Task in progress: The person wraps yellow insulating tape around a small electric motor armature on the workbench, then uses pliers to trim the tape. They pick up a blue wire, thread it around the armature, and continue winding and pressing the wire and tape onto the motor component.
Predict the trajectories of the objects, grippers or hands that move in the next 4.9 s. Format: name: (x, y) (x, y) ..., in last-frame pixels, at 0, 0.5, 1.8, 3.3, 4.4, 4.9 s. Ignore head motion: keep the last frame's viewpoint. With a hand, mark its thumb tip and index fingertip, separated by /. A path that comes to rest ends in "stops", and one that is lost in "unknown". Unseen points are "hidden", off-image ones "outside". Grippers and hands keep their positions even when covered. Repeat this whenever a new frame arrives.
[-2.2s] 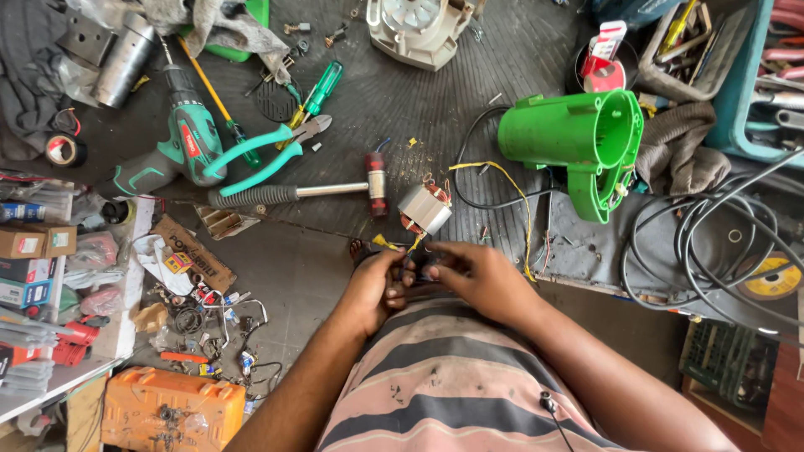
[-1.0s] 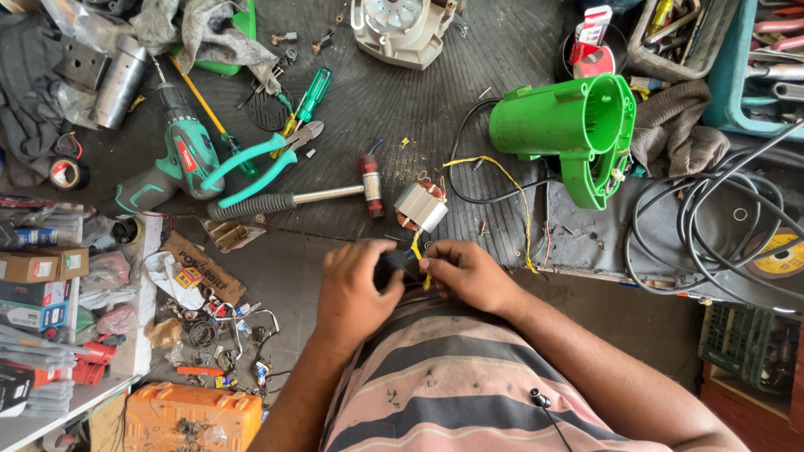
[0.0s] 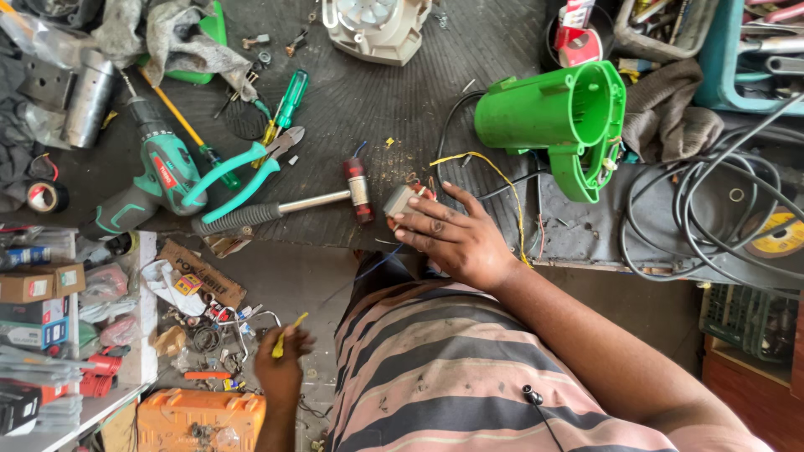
piece of yellow insulating tape: (283, 340) hidden hidden (283, 300) stops
dirty light grey rag: (186, 44) (186, 44) (186, 44) (141, 96) (414, 253) (394, 289)
left hand: (288, 321)/(297, 324) (246, 410)/(245, 415) (178, 274)/(183, 273) (8, 90)/outside (393, 267)/(390, 243) (385, 296)/(388, 278)
right hand: (433, 257)/(400, 233) (443, 263)/(435, 251) (390, 293)/(390, 294) (419, 257)/(389, 250) (421, 260)/(401, 251) (417, 253)/(402, 249)

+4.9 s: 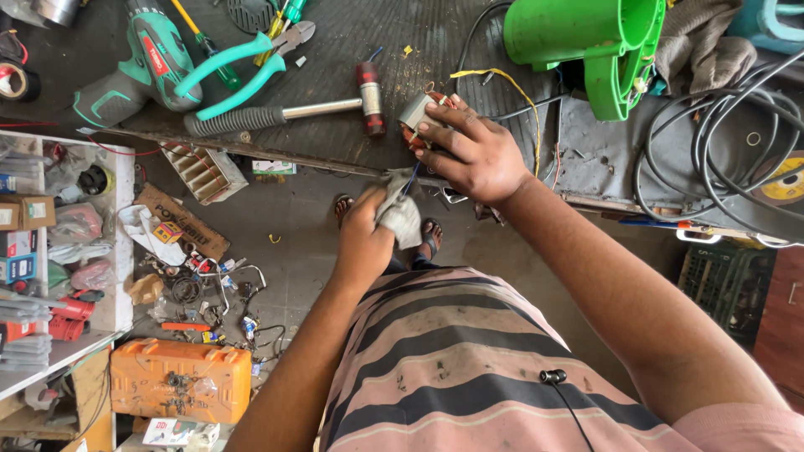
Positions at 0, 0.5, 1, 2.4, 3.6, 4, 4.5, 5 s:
motor stator with copper windings: (423, 117) (422, 116) (421, 115) (423, 115) (408, 188) (426, 230) (440, 224) (437, 227)
dirty light grey rag: (400, 213) (342, 295) (329, 211) (309, 324) (223, 7) stops
left hand: (394, 211)/(398, 193) (325, 309)/(324, 294) (338, 218)/(330, 205) (303, 310)/(293, 305) (414, 118)/(446, 96) (445, 129)/(447, 123) (452, 111)/(460, 91) (449, 93)/(450, 17)
right hand: (434, 160)/(419, 152) (438, 163)/(422, 151) (437, 151)/(417, 134) (448, 166)/(426, 148) (429, 170)/(438, 154) (450, 183)/(435, 178) (464, 180)/(450, 172) (464, 184)/(452, 174)

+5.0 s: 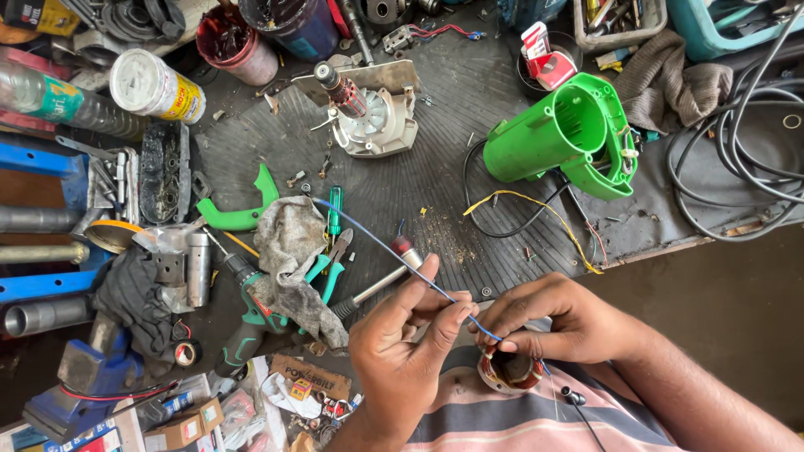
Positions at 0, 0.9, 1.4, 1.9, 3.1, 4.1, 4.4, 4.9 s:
motor stator with copper windings: (509, 368) (510, 357) (509, 358) (511, 359) (504, 344) (476, 269) (453, 257) (452, 256)
left hand: (460, 308)/(437, 258) (421, 282)/(427, 244) (441, 298)/(442, 264) (440, 293)/(443, 283) (397, 263)/(393, 251) (356, 342)/(367, 323) outside (284, 350)/(266, 332)
right hand: (508, 351)/(495, 344) (504, 337)/(491, 330) (503, 339)/(490, 331) (506, 339)/(493, 333) (564, 303)/(476, 315) (485, 289)/(487, 224) (451, 290)/(466, 224) (452, 287)/(457, 267)

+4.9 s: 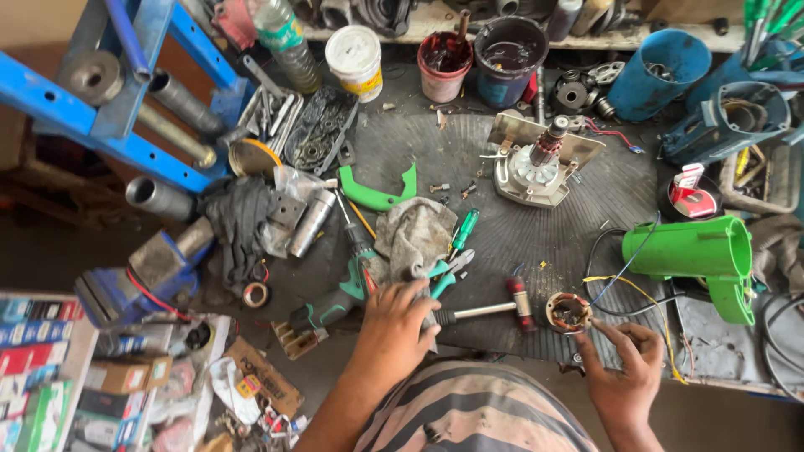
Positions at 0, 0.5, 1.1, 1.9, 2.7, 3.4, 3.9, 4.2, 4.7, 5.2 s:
loose blue wire: hidden hidden hidden (564, 373) (578, 392) outside outside outside (594, 337) (614, 325)
left hand: (439, 328)/(435, 304) (462, 366)/(473, 343) outside (554, 324)/(556, 328) (558, 386)/(546, 354) (530, 420)/(521, 412) outside outside (579, 349)/(572, 339) (595, 328)/(591, 322)
right hand: (581, 338)/(600, 322) (559, 384)/(559, 379) (603, 451)/(568, 433) outside (567, 404)/(568, 398) outside outside outside (608, 344)/(613, 332) (621, 341)/(628, 307)

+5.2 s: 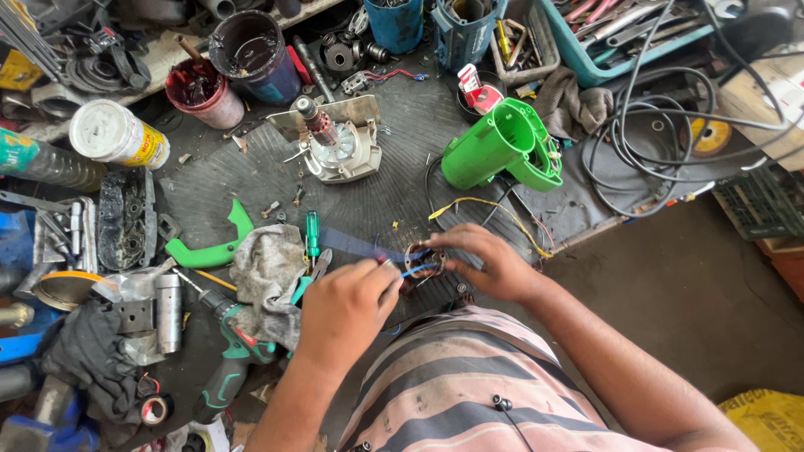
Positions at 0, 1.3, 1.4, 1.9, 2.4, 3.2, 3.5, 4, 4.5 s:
teal-handled cutting pliers: (310, 276) (310, 276) (310, 276) (310, 276) (216, 325) (385, 422) (358, 438) (371, 443) (373, 439)
loose blue wire: (412, 270) (394, 308) (440, 322) (427, 362) (426, 412) outside outside outside (369, 449)
left hand: (399, 283)/(392, 280) (358, 332)/(354, 328) (406, 350)/(403, 341) (323, 318)/(279, 284) (209, 351)/(196, 334) outside/(385, 427) (362, 447)/(356, 442) outside outside/(376, 444)
right hand: (447, 270)/(434, 240) (457, 294)/(471, 265) (476, 343)/(475, 286) (437, 375)/(437, 364) (450, 437)/(448, 437) outside outside outside outside

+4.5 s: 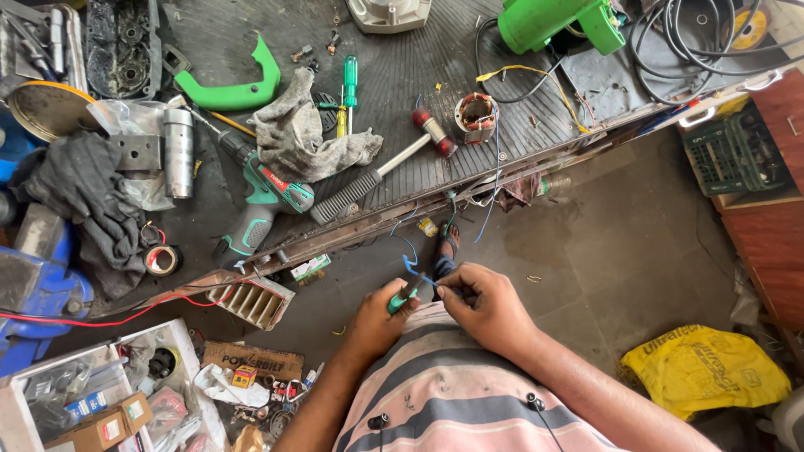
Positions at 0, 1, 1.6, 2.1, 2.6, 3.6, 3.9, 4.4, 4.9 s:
teal-handled cutting pliers: (403, 296) (463, 244) (577, 156) (589, 162) (598, 158) (555, 187) (474, 176) (363, 122) (363, 122)
loose blue wire: (423, 276) (496, 241) (620, 151) (643, 157) (651, 172) (584, 155) (567, 150) (531, 139) (465, 154)
left hand: (421, 303)/(413, 293) (457, 258)/(470, 201) (569, 149)/(583, 117) (602, 136)/(600, 123) (617, 138)/(622, 113) (580, 185)/(567, 171) (509, 161)/(497, 165) (444, 126)/(431, 107) (416, 110)/(420, 114)
right hand: (441, 295)/(442, 291) (507, 252)/(518, 244) (629, 161)/(646, 144) (654, 157)/(659, 141) (663, 170)/(666, 161) (580, 180)/(616, 164) (557, 173)/(586, 157) (541, 144)/(526, 155) (495, 186)/(487, 187)

